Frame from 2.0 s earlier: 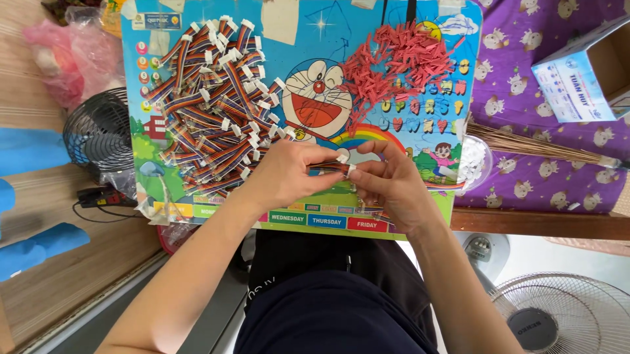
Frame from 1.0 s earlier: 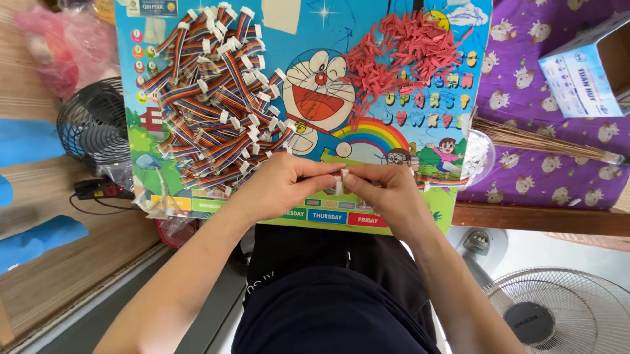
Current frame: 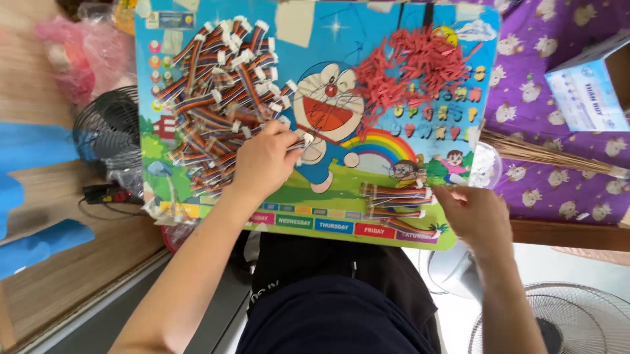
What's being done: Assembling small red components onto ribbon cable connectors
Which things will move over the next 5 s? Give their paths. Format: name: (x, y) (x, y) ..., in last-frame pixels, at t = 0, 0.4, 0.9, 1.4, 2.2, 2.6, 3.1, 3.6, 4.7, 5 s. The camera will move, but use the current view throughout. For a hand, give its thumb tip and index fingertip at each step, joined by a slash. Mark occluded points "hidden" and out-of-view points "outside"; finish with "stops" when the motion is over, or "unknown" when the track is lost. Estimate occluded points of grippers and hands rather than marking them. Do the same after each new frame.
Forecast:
rainbow ribbon cable with white connector: (293, 146) (348, 173) (348, 174) (353, 187) (351, 178) (344, 185) (348, 185) (361, 189) hidden hidden
rainbow ribbon cable with white connector: hidden hidden hidden hidden hidden hidden hidden hidden (364, 188) (350, 179)
left hand: (301, 156)/(297, 145) (362, 180)/(357, 180) (359, 136)/(353, 125) (368, 160)/(357, 155) (363, 180)/(371, 169) (362, 190)/(368, 176) (368, 191)/(377, 177) (358, 193)/(372, 178) (357, 183)/(359, 183) (363, 138)/(361, 126)
right hand: (430, 187)/(442, 195) (372, 181)/(367, 172) (373, 172)/(370, 164) (378, 152)/(364, 161) (373, 178)/(370, 159) (372, 187)/(363, 187) (374, 183)/(366, 186) (366, 190)/(363, 182) (369, 175)/(362, 175) (377, 180)/(372, 174)

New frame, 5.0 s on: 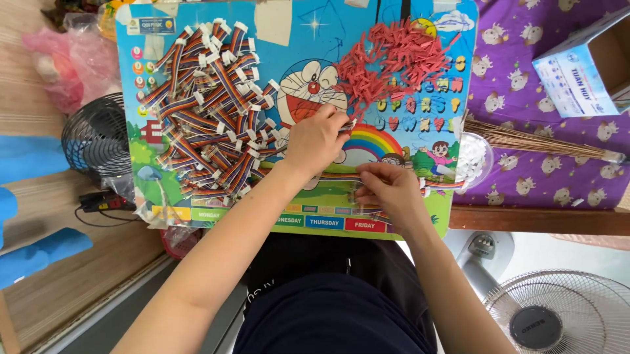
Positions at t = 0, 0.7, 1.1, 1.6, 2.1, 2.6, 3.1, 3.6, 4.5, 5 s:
rainbow ribbon cable with white connector: (337, 177) (333, 174) (331, 183) (324, 185) (332, 181) (334, 186) (380, 186) hidden hidden hidden
rainbow ribbon cable with white connector: hidden hidden hidden hidden hidden hidden (230, 138) (246, 130) (346, 164) (350, 159)
left hand: (348, 136)/(346, 124) (345, 177)/(350, 165) (342, 186)/(349, 174) (345, 186)/(349, 175) (326, 182)/(340, 167) (339, 188)/(344, 177) (240, 144)/(234, 138) (262, 134)/(258, 127) (359, 133)/(351, 123) (352, 147)/(354, 134)
right hand: (363, 177)/(359, 172) (364, 174)/(364, 151) (353, 182)/(346, 184) (347, 177)/(340, 181) (348, 177)/(342, 173) (347, 187)/(341, 195) (403, 179)/(404, 191) (311, 171)/(302, 176) (356, 156)/(351, 157) (357, 149)/(353, 150)

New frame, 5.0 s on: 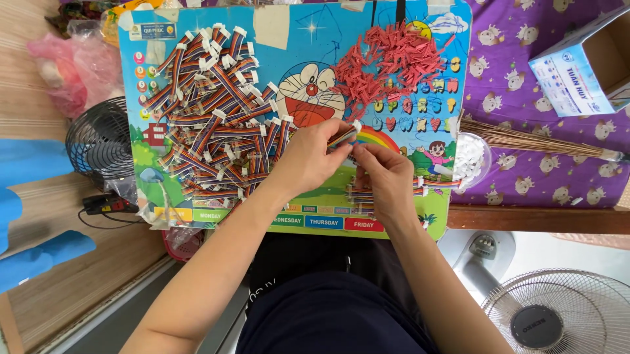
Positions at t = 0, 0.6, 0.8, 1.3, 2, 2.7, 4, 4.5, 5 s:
rainbow ribbon cable with white connector: (349, 159) (337, 170) (318, 176) (328, 169) (368, 187) hidden hidden hidden hidden
rainbow ribbon cable with white connector: hidden hidden hidden hidden hidden (310, 142) (337, 169) (330, 177) (342, 176)
rainbow ribbon cable with white connector: hidden hidden hidden hidden (289, 132) (302, 92) stops
left hand: (351, 147)/(353, 134) (345, 181)/(354, 167) (327, 184)/(334, 171) (317, 168)/(332, 157) (314, 151)/(306, 141) (319, 148)/(333, 127) (349, 174)/(352, 160) (347, 180)/(352, 164) (339, 179)/(349, 166)
right hand: (356, 149)/(352, 150) (358, 178)/(367, 158) (342, 174)/(337, 178) (347, 170)/(339, 172) (381, 184)/(374, 191) (327, 151)/(324, 146) (360, 170)/(361, 150) (354, 176)/(346, 175) (356, 178)/(352, 173)

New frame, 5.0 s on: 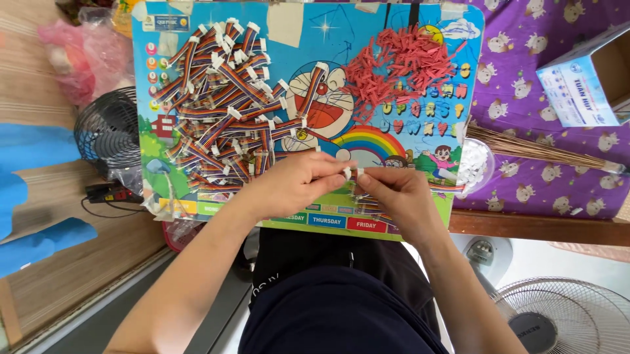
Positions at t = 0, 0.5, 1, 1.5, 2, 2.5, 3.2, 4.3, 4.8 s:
rainbow ribbon cable with white connector: (345, 174) (339, 185) (382, 188) hidden hidden hidden hidden hidden hidden
rainbow ribbon cable with white connector: (312, 90) (312, 90) (311, 83) (351, 159) (353, 152) (337, 150) (343, 156) (306, 219) (367, 186)
left hand: (342, 176)/(352, 164) (339, 191)/(354, 174) (317, 110)/(303, 96) (355, 156)/(351, 158) (356, 124)/(349, 121) (349, 159)/(352, 144) (349, 158)/(356, 156) (320, 218)/(307, 228) (223, 129)/(213, 121)
right hand: (358, 177)/(354, 171) (351, 188)/(346, 180) (399, 188)/(396, 195) (379, 161)/(376, 153) (370, 148)/(368, 146) (363, 157)/(363, 142) (369, 160)/(359, 160) (329, 209)/(322, 201) (398, 186)/(404, 200)

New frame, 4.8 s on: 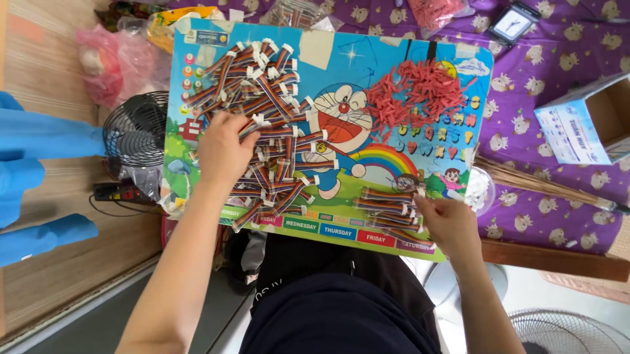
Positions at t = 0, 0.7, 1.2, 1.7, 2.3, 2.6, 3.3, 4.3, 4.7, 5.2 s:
rainbow ribbon cable with white connector: (246, 128) (367, 183) (361, 174) (353, 194) (351, 197) (355, 200) (356, 205) (412, 206) hidden hidden
rainbow ribbon cable with white connector: hidden hidden hidden hidden hidden hidden hidden (231, 165) (326, 189) (373, 199)
left hand: (257, 136)/(249, 128) (365, 141)/(372, 135) (372, 182)/(378, 173) (359, 201)/(368, 192) (363, 199)/(373, 186) (366, 200)/(375, 189) (363, 209)/(342, 228) (238, 171)/(238, 157) (335, 199)/(335, 197) (382, 148)/(376, 142)
right hand: (416, 201)/(420, 215) (387, 184)/(386, 180) (376, 182)/(373, 175) (375, 196)/(372, 186) (371, 192)/(365, 187) (370, 194)/(363, 191) (369, 208)/(362, 196) (442, 200)/(444, 212) (353, 202)/(355, 181) (400, 195)/(396, 190)

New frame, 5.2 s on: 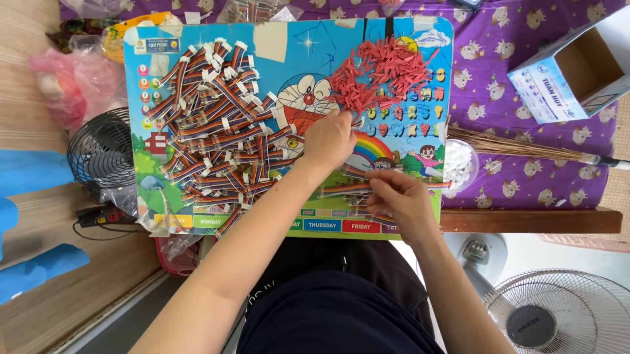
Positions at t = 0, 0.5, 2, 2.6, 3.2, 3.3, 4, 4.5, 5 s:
rainbow ribbon cable with white connector: (346, 189) (346, 175) (327, 171) (329, 177) (324, 187) (325, 187) (316, 194) (325, 204) (371, 193)
left hand: (352, 135)/(347, 131) (347, 139)/(346, 133) (342, 176)/(349, 163) (320, 184)/(312, 190) (325, 208)/(305, 216) (324, 201)/(314, 206) (322, 203)/(331, 185) (325, 209)/(329, 193) (286, 147)/(280, 136)
right hand: (373, 182)/(369, 176) (366, 166)/(364, 164) (349, 175)/(344, 172) (351, 177)/(346, 172) (340, 187)/(337, 184) (339, 188)/(335, 186) (340, 197)/(334, 191) (338, 206)/(328, 199) (393, 197)/(394, 192)

